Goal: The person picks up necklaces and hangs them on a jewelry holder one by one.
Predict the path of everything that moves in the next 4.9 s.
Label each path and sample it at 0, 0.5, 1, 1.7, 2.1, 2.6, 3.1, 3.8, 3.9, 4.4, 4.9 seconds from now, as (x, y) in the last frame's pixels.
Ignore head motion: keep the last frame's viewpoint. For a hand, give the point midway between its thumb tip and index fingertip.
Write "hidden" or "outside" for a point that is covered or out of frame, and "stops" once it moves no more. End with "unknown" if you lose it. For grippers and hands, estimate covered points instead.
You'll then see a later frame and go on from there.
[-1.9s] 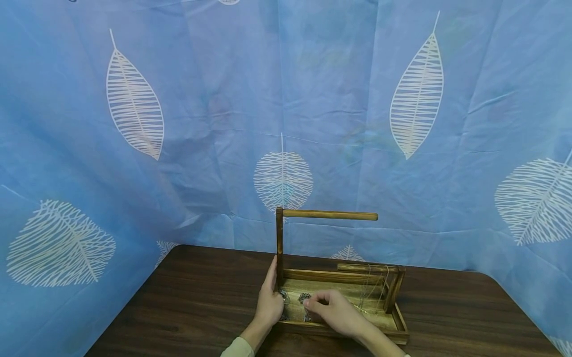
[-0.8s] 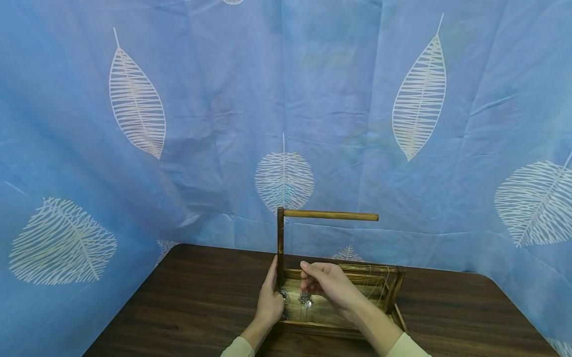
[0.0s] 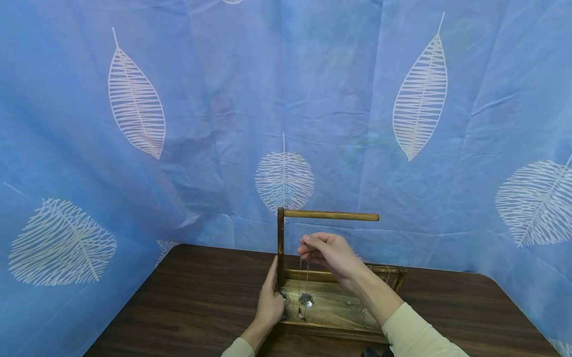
thin chain necklace with small dark pendant: (303, 283) (307, 260) (315, 250) (350, 249) (369, 249) (381, 248) (366, 247) (347, 246) (341, 246) (321, 246) (306, 247)
right hand: (307, 242) (312, 223) (322, 212) (357, 212) (377, 211) (388, 209) (376, 208) (354, 210) (348, 210) (326, 211) (311, 213)

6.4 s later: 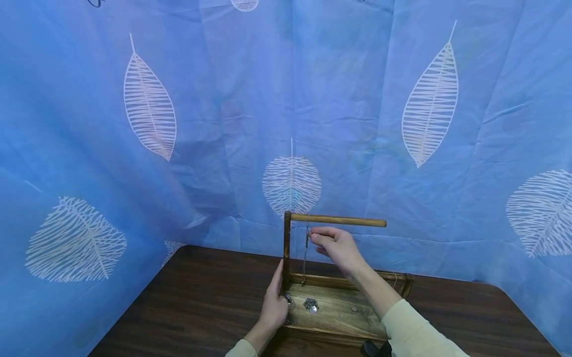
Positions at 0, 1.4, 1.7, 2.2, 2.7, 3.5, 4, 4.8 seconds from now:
silver link necklace with bright bar: (290, 316) hidden hidden hidden hidden (292, 314) (290, 308) (289, 295)
right hand: (317, 234) (291, 321) (293, 323) (295, 323) (296, 322) (294, 302) (296, 290) (299, 268)

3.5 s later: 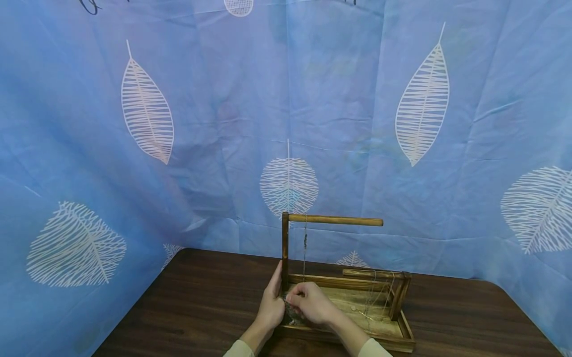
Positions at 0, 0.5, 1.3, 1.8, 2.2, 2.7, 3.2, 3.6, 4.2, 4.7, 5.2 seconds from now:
silver link necklace with bright bar: (291, 313) (289, 307) (288, 295) (290, 295) (290, 310) hidden hidden hidden hidden hidden hidden
right hand: (293, 302) (295, 290) (298, 268) (298, 261) (294, 295) (294, 319) (297, 320) (298, 320) (297, 320) (294, 319) (293, 317)

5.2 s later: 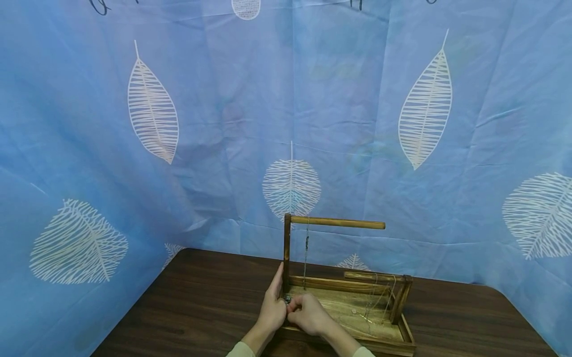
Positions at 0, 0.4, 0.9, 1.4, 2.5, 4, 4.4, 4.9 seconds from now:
silver link necklace with bright bar: hidden (290, 316) (292, 310) (294, 300) (292, 313) (291, 307) stops
right hand: (294, 319) (295, 313) (298, 296) (301, 269) (300, 307) (302, 321) (302, 315) (307, 295)

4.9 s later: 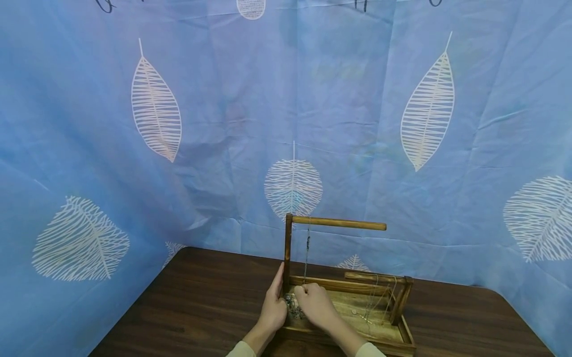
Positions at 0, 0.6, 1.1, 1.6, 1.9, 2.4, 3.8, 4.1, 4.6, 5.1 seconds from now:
silver link necklace with bright bar: (293, 303) (292, 285) (297, 268) (301, 249) (307, 246) (326, 246) (378, 240) (385, 241) (385, 241) (370, 243)
right hand: (308, 295) (301, 268) (305, 243) (309, 223) (316, 218) (333, 218) (388, 211) (396, 211) (395, 213) (378, 216)

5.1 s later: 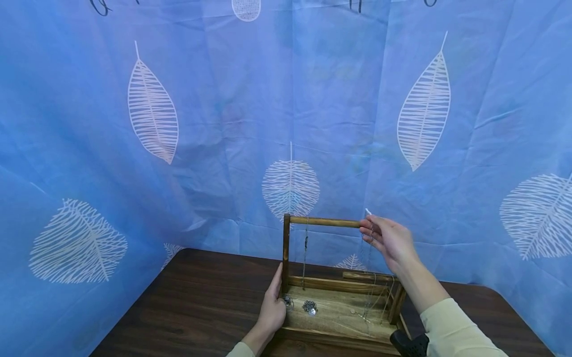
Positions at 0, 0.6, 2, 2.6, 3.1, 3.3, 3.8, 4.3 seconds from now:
silver link necklace with bright bar: (367, 243) (336, 246) (319, 249) stops
right hand: (375, 216) (344, 222) (323, 239) (333, 232) (301, 270) (294, 280) (295, 295) (291, 302)

